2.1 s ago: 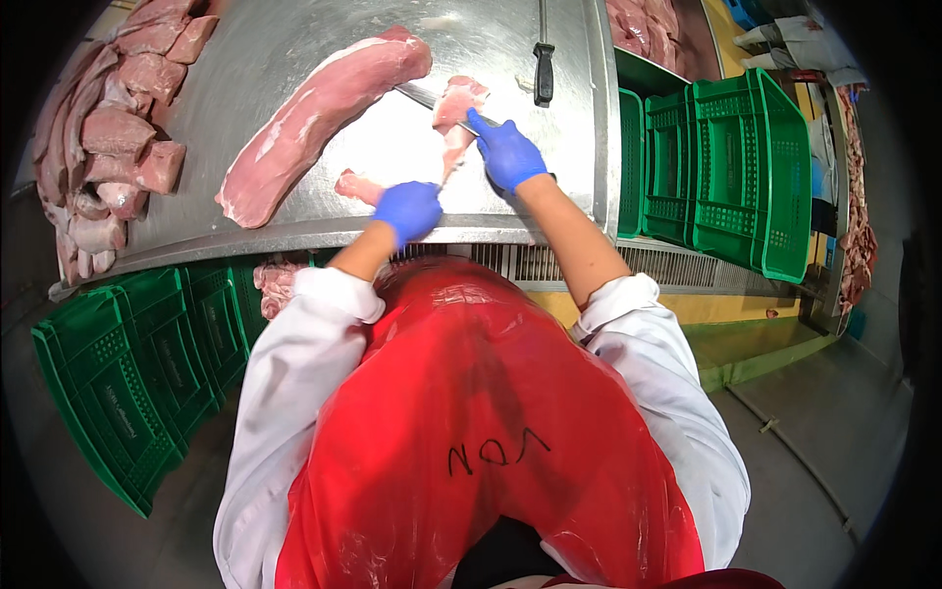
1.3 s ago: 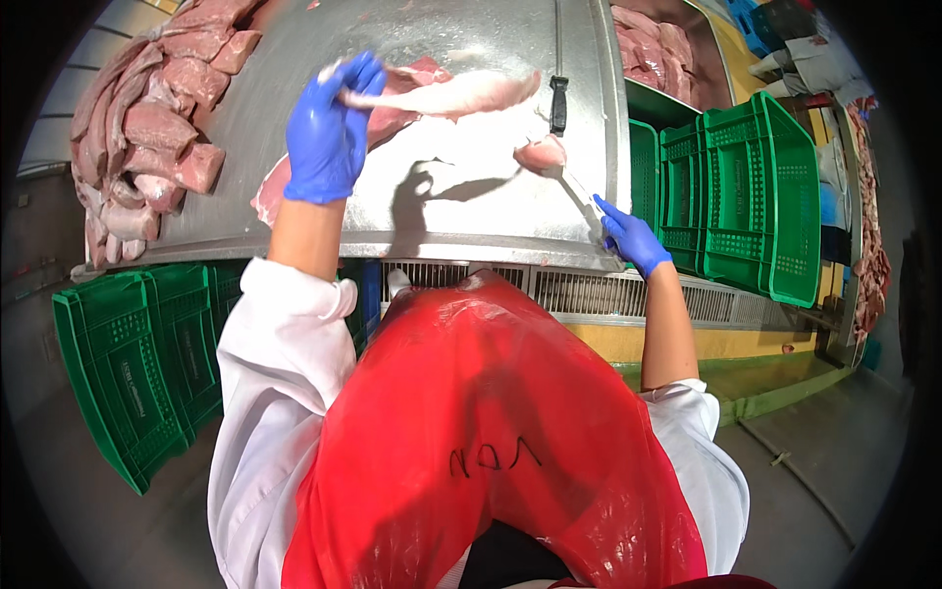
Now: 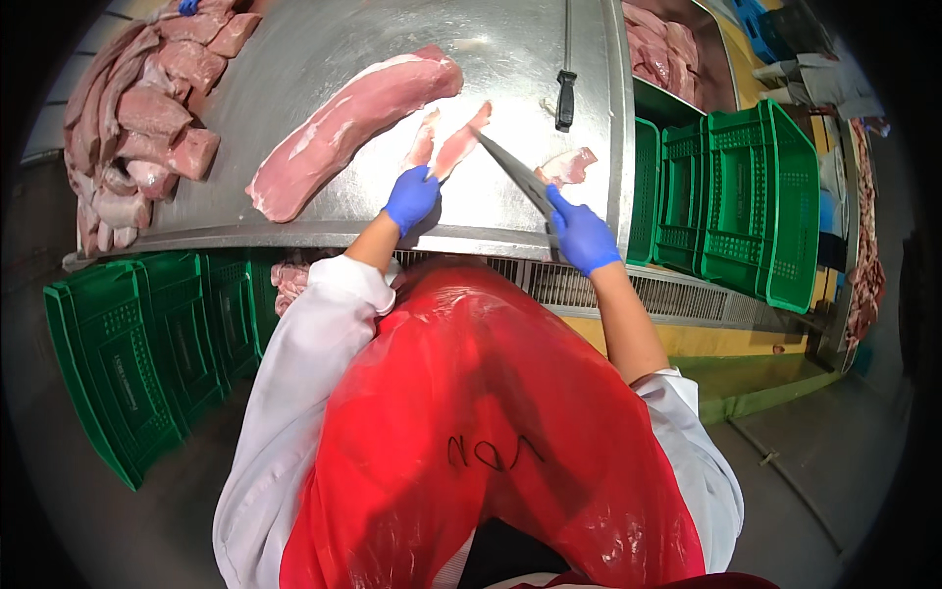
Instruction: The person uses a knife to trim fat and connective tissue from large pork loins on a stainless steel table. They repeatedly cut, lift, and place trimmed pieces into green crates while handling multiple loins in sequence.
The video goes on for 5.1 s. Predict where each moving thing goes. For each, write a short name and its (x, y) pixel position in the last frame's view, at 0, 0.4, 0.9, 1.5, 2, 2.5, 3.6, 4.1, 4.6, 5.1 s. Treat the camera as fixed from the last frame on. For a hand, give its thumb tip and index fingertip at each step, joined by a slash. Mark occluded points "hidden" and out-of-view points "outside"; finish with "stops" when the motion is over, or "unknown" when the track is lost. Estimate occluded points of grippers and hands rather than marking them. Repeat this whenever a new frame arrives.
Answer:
large black-handled knife: (530, 183) (524, 192) (610, 204) (687, 307) (637, 204) (430, 75) (466, 69) (428, 151) (451, 73) (412, 75)
long pork loin: (347, 124) (347, 124) (347, 124) (347, 124) (347, 124) (301, 125) (344, 123) (360, 124) (391, 116) (380, 121)
pale strip of pork fat: (446, 156) (462, 182) (483, 132) (717, 152) hidden hidden hidden hidden hidden hidden
flat pork scrap: (565, 168) (565, 168) (565, 168) (565, 168) (356, 169) hidden hidden hidden hidden hidden
left hand: (434, 181)/(436, 188) (454, 200)/(450, 205) (493, 133)/(478, 146) (659, 171)/(678, 141) (342, 195)/(341, 185) (250, 271)/(239, 258) (321, 211)/(307, 190) (320, 165)/(307, 161) (403, 57)/(398, 61) (410, 42)/(401, 50)
right hand: (555, 215)/(551, 189) (550, 220)/(547, 196) (624, 225)/(628, 200) (669, 337)/(683, 323) (621, 245)/(625, 238) (424, 100)/(436, 72) (465, 83)/(478, 57) (425, 157)/(448, 121) (440, 85)/(470, 56) (410, 84)/(424, 58)

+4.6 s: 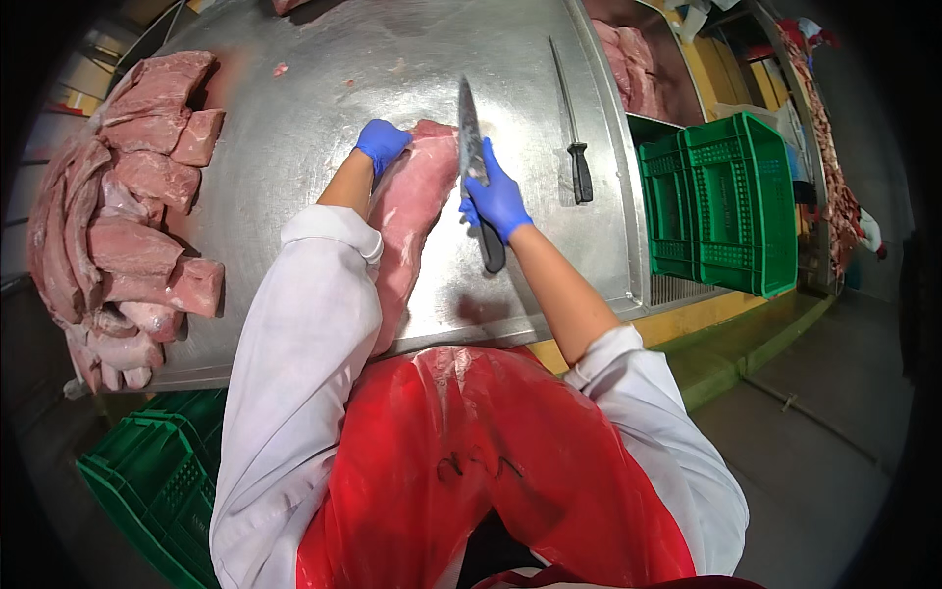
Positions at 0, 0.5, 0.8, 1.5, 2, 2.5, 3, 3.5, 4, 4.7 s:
large black-handled knife: (473, 165) (431, 172) (423, 203) (403, 223) (392, 266) (391, 292) (351, 283) (389, 342) (405, 308) (549, 242)
long pork loin: (412, 214) (404, 224) (398, 230) (384, 236) stops
thin strip of fat and sinew: hidden hidden (397, 123) (363, 161) (307, 182) (259, 229) (226, 283) (191, 351) (390, 242) (473, 235)
left hand: (405, 143)/(398, 146) (414, 129)/(403, 136) (406, 120)/(399, 131) (363, 119)/(366, 129) (285, 142)/(288, 148) (227, 178)/(232, 188) (161, 226)/(157, 236) (62, 293)/(65, 294) unknown
right hand: (466, 182)/(485, 141) (435, 185)/(436, 148) (420, 214)/(427, 170) (402, 230)/(401, 186) (404, 280)/(390, 239) (410, 314)/(391, 269) (374, 303)/(356, 263) (404, 348)/(373, 315) (437, 324)/(415, 293) (578, 274)/(568, 249)

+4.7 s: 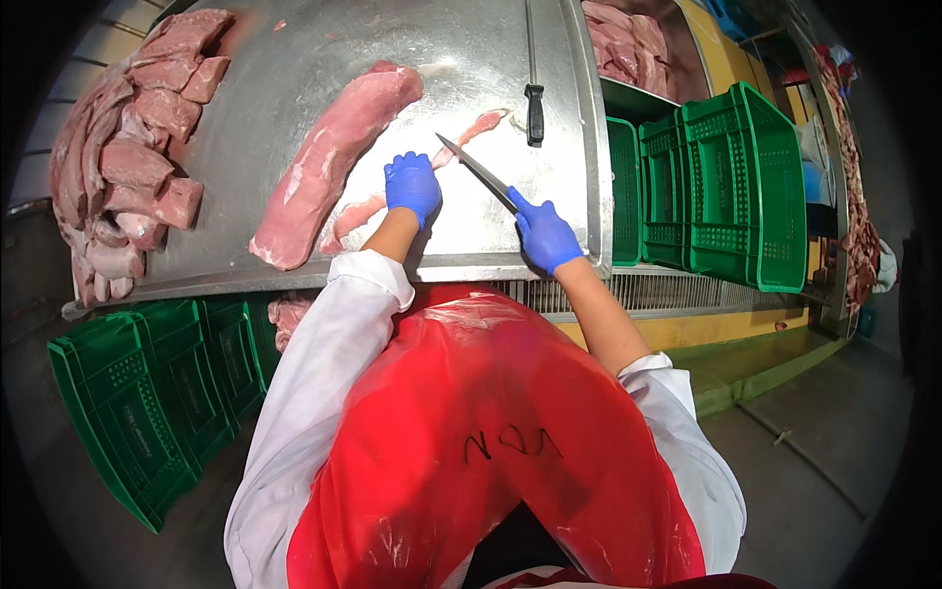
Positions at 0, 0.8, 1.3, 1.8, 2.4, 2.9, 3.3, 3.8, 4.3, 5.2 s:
large black-handled knife: (493, 183) (479, 172) (509, 182) (489, 208) (607, 226) (494, 171) (355, 154) (377, 98) (367, 96) (342, 174)
long pork loin: (333, 155) (333, 155) (333, 155) (333, 155) (333, 155) (333, 155) (333, 155) (339, 144) (351, 128) (336, 132)
thin strip of fat and sinew: (419, 174) (401, 176) (305, 110) (755, 125) hidden hidden hidden hidden hidden hidden
small pork scrap: (489, 119) (489, 119) (489, 119) (489, 119) (426, 191) hidden hidden hidden hidden hidden
left hand: (431, 179)/(421, 165) (387, 187)/(386, 183) (303, 54)/(317, 50) (718, 42)/(716, 38) (484, 203)/(487, 190) (325, 254)/(316, 263) (249, 306)/(235, 299) (332, 208)/(298, 178) (302, 200)/(302, 202) (285, 219)/(284, 221)
right hand: (523, 219)/(515, 192) (515, 206)/(505, 177) (532, 219)/(523, 191) (518, 237)/(497, 253) (614, 261)/(582, 257) (506, 203)/(490, 197) (366, 174)/(366, 180) (376, 121)/(386, 118) (365, 126)/(377, 117) (364, 165)/(330, 172)

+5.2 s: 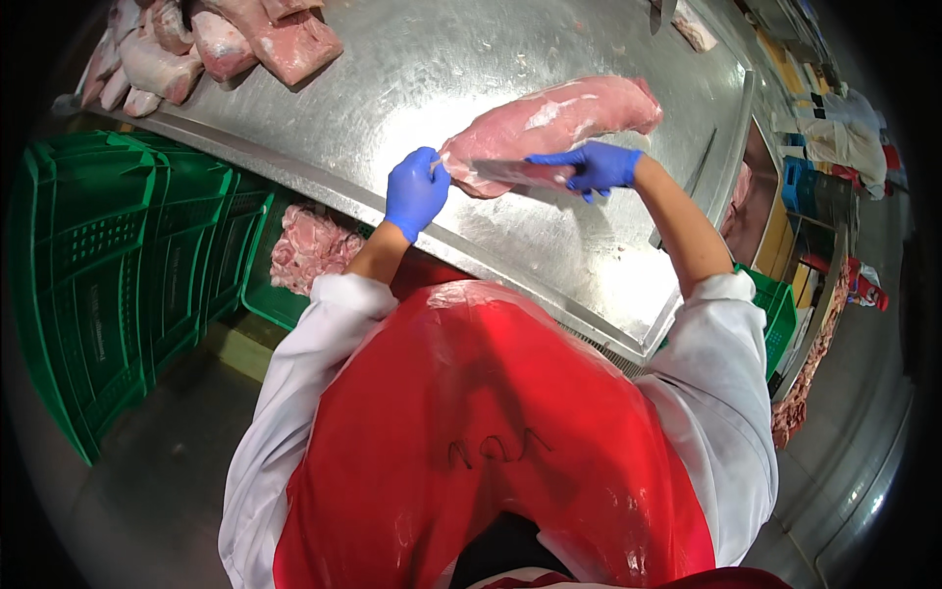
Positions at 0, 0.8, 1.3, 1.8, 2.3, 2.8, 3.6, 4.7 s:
large black-handled knife: (539, 174) (603, 113) (587, 161) (572, 145) (562, 222) (637, 225) (588, 217) (617, 157)
left hand: (442, 165)/(438, 165) (286, 245)/(269, 230) (270, 172)/(260, 152) (306, 133)/(301, 107) (365, 77)/(364, 49) (506, 88)/(500, 88) (408, 134)/(396, 123) (447, 143)/(444, 109)
right hand: (567, 186)/(526, 161) (600, 136)/(610, 107) (587, 177)/(594, 140) (574, 174)/(579, 137) (569, 253)/(571, 208) (625, 252)/(646, 219) (597, 246)/(595, 201) (609, 186)/(616, 157)

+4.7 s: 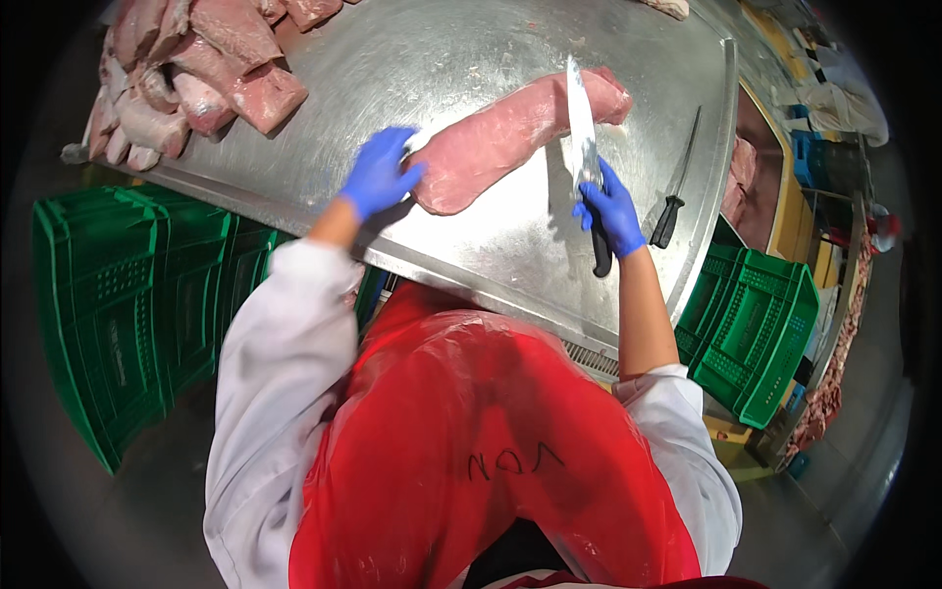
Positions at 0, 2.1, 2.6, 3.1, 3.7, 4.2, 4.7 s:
large black-handled knife: (586, 155) (615, 174) (560, 122) (584, 139) (555, 120) (598, 175) (589, 190)
long pork loin: (512, 133) (575, 187) (567, 198) (566, 187) (567, 184) (557, 184) (557, 184)
long strip of pink pork trim: hidden hidden hidden (521, 70) (548, 64) (505, 67) (525, 67)
left hand: (411, 168)/(406, 136) (533, 98)/(512, 95) (521, 85)/(523, 91) (522, 71)/(524, 71) (544, 53)/(543, 51) (496, 42)/(500, 41) (502, 39)/(508, 39)
right hand: (581, 186)/(588, 156) (599, 198)/(624, 162) (565, 133)/(565, 101) (587, 150)/(572, 111) (564, 128)/(540, 101) (620, 184)/(586, 160) (605, 203)/(575, 174)

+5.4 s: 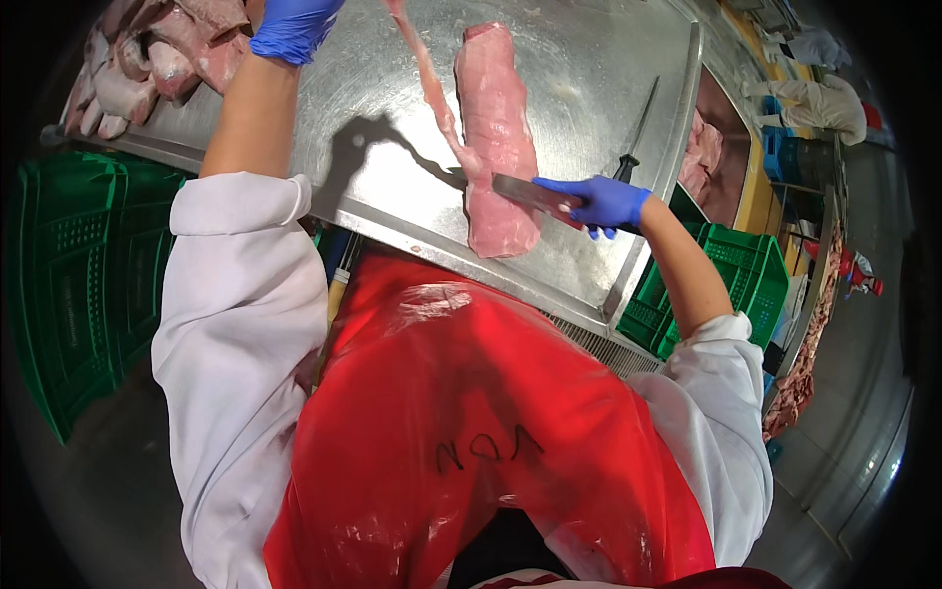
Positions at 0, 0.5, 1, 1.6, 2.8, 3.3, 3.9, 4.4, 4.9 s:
large black-handled knife: (552, 200) (497, 241) (513, 148) (471, 121) (541, 239) (574, 308) (577, 243) (520, 213) (498, 195)
long pork loin: (497, 140) (497, 140) (476, 135) (448, 126) (563, 85) (442, 73) (741, 119) hidden hidden
pork loin with white membrane: outside outside outside outside outside outside outside outside (196, 20)
long strip of pink pork trim: (433, 88) (256, 128) (197, 265) hidden hidden hidden hidden hidden hidden
left hand: outside (70, 152)/(86, 115) (160, 284)/(160, 275) (428, 192)/(395, 138) (549, 79)/(552, 56) (443, 56)/(442, 51) (394, 15)/(351, 1) outside (188, 49)/(200, 38)
right hand: (576, 214)/(539, 182) (536, 260)/(507, 221) (501, 180)/(525, 141) (492, 146)/(495, 138) (539, 269)/(537, 268) (558, 339)/(555, 339) (566, 273)/(568, 271) (514, 255)/(516, 253) (500, 236)/(501, 236)

